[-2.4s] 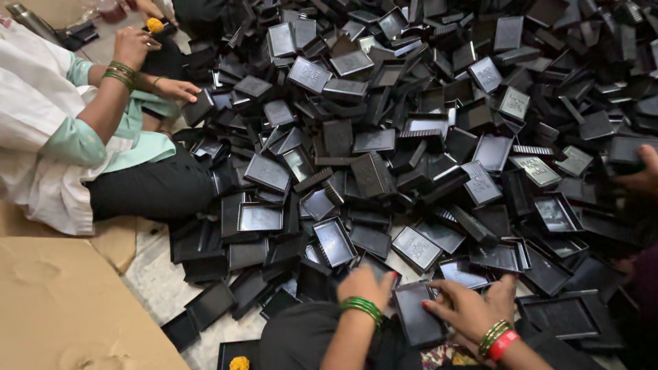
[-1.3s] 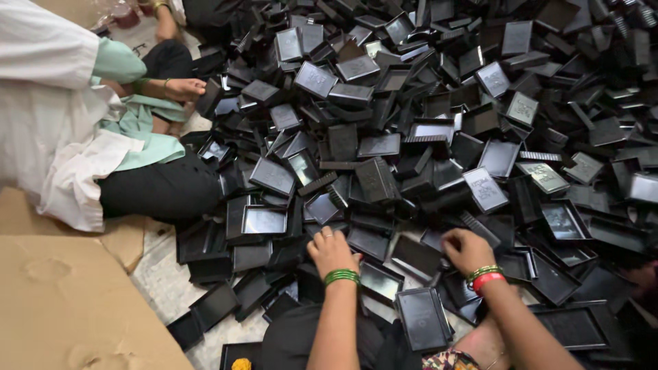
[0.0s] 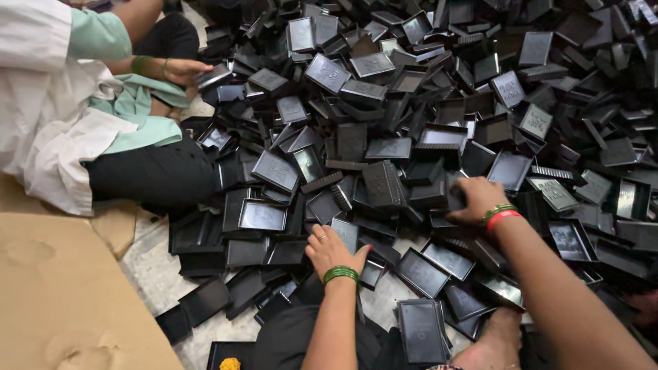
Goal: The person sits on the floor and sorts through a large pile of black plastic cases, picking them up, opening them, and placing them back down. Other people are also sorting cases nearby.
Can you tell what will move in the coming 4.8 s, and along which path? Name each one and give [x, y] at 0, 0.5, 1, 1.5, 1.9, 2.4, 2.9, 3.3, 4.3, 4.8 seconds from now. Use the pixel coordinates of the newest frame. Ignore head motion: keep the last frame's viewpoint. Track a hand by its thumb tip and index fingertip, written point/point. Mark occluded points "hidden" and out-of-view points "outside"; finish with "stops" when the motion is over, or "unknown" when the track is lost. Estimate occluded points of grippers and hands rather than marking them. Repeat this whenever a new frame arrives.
black plastic case: [454, 195] [430, 243] [410, 250] [420, 278] [416, 317] [416, 304] [417, 291] [422, 273] [173, 242] hidden
left hand: [366, 243]/[323, 224] [395, 243]/[393, 230] [405, 252]/[411, 241] [418, 279]/[407, 293] [416, 315]/[387, 316] [417, 286]/[412, 301] [420, 275]/[389, 287] [428, 265]/[399, 244] [125, 266]/[120, 224] unknown
right hand: [445, 217]/[452, 186] [441, 243]/[436, 219] [413, 254]/[416, 223] [435, 266]/[438, 264] [419, 303]/[427, 292] [418, 281]/[410, 280] [414, 271]/[399, 271] [429, 258]/[419, 238] outside/[340, 366] [361, 361]/[351, 322]

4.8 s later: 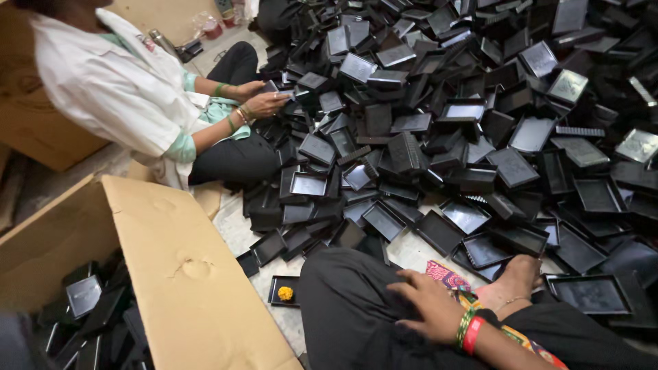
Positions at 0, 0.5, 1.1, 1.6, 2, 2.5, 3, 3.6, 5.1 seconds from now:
black plastic case: hidden hidden hidden [422, 225] [441, 239] [437, 252] [435, 249] [435, 253] [439, 287]
right hand: [401, 322]/[390, 284] [411, 289]/[407, 276] [400, 254]/[412, 227] [417, 223]/[427, 204] [468, 229]/[447, 226] [437, 245]/[442, 221] [432, 249]/[439, 227] [440, 239]/[433, 243] [468, 246]/[481, 222]

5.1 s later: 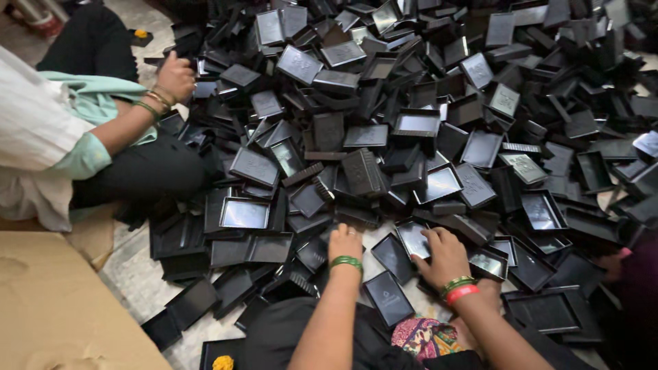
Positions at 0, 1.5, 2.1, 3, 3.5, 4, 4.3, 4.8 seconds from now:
black plastic case: [415, 242] [407, 259] [410, 266] [395, 303] stops
black plastic case lid: hidden hidden hidden [333, 244] [332, 247] [403, 244] [391, 253] hidden
black plastic case: hidden hidden hidden [475, 262] [499, 276] [463, 241] [416, 249] [405, 242]
left hand: [359, 234]/[358, 225] [389, 240]/[403, 231] [411, 263]/[396, 268] [334, 250]/[319, 232] [323, 244]/[321, 243] [381, 245]/[387, 244] [378, 236]/[370, 241] [404, 234]/[407, 236]
right hand: [413, 253]/[424, 228] [405, 259]/[410, 223] [418, 247]/[420, 239] [461, 272]/[470, 238] [495, 273]/[498, 256] [464, 247]/[466, 233] [423, 245]/[403, 240] [412, 244]/[414, 221]

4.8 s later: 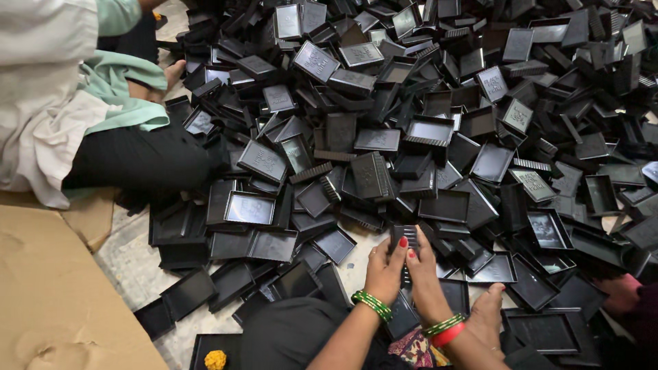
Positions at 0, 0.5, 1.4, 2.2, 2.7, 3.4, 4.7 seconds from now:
black plastic case: [405, 250] [406, 250] [401, 270] [388, 306] [388, 306] hidden hidden
black plastic case: hidden hidden hidden hidden [355, 257] [425, 314] [390, 253]
left hand: [404, 241]/[406, 244] [404, 247]/[410, 245] [392, 239]/[383, 256] [347, 242]/[341, 237] [345, 227]/[362, 230] [427, 320]/[430, 294] [401, 253]/[388, 251]
right hand: [412, 252]/[415, 229] [414, 259]/[421, 231] [411, 267]/[404, 256] [394, 258]/[417, 238] [379, 253]/[383, 227] [449, 192]/[455, 190] [402, 244]/[402, 220]

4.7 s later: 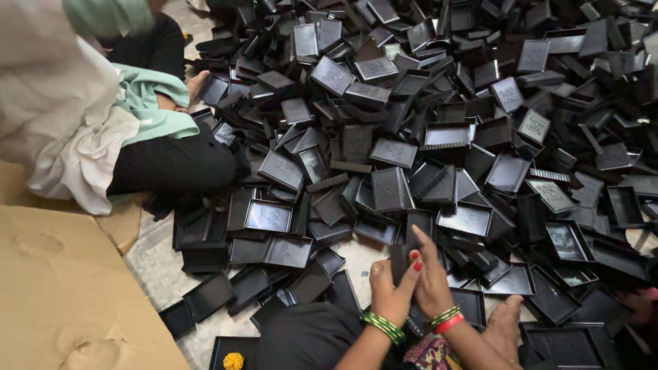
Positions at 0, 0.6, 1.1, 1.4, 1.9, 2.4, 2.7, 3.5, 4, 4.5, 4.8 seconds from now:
black plastic case: [404, 263] [389, 288] [400, 299] [398, 299] [364, 230] hidden hidden hidden hidden hidden hidden
black plastic case: hidden hidden hidden hidden hidden hidden hidden [405, 256] [393, 271] [408, 268] [409, 270]
left hand: [416, 263]/[402, 261] [390, 296]/[352, 286] [399, 291]/[384, 292] [401, 286]/[397, 286] [365, 247]/[325, 223] outside [296, 249]/[265, 240] [355, 253]/[347, 244] [376, 252]/[379, 252] [404, 255]/[405, 246] [407, 261]/[399, 246]
right hand: [416, 254]/[417, 230] [380, 284]/[406, 262] [383, 279]/[405, 287] [384, 276]/[405, 281] [371, 223]/[369, 213] outside [337, 258]/[338, 248] [406, 259]/[407, 254] [405, 260]/[386, 253] [417, 259]/[417, 234] [420, 255]/[413, 233]

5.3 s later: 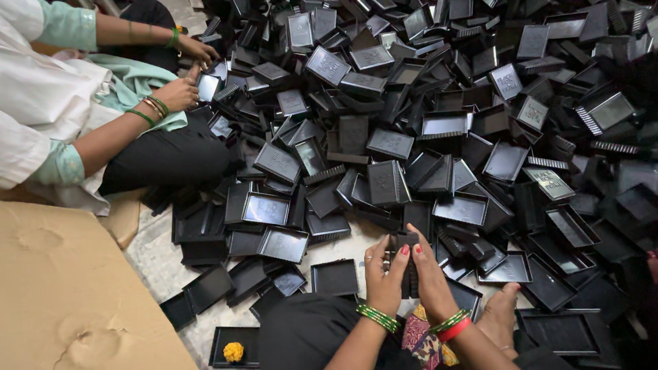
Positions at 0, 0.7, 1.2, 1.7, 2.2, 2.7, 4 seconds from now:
black plastic case: [405, 262] [407, 265] [393, 265] [390, 289] [393, 293] [397, 299] [397, 299]
black plastic case: [334, 277] [334, 277] [334, 277] [334, 277] [330, 234] [372, 233] [389, 253]
left hand: [404, 251]/[392, 237] [412, 254]/[398, 243] [395, 246]/[378, 242] [385, 270]/[361, 254] [351, 245]/[322, 231] [370, 237]/[352, 224] [374, 235]/[389, 238]
right hand: [419, 247]/[409, 228] [421, 252]/[411, 231] [414, 250]/[398, 240] [390, 274]/[386, 273] [337, 294]/[351, 277] [393, 249]/[406, 237] [401, 243]/[397, 220]

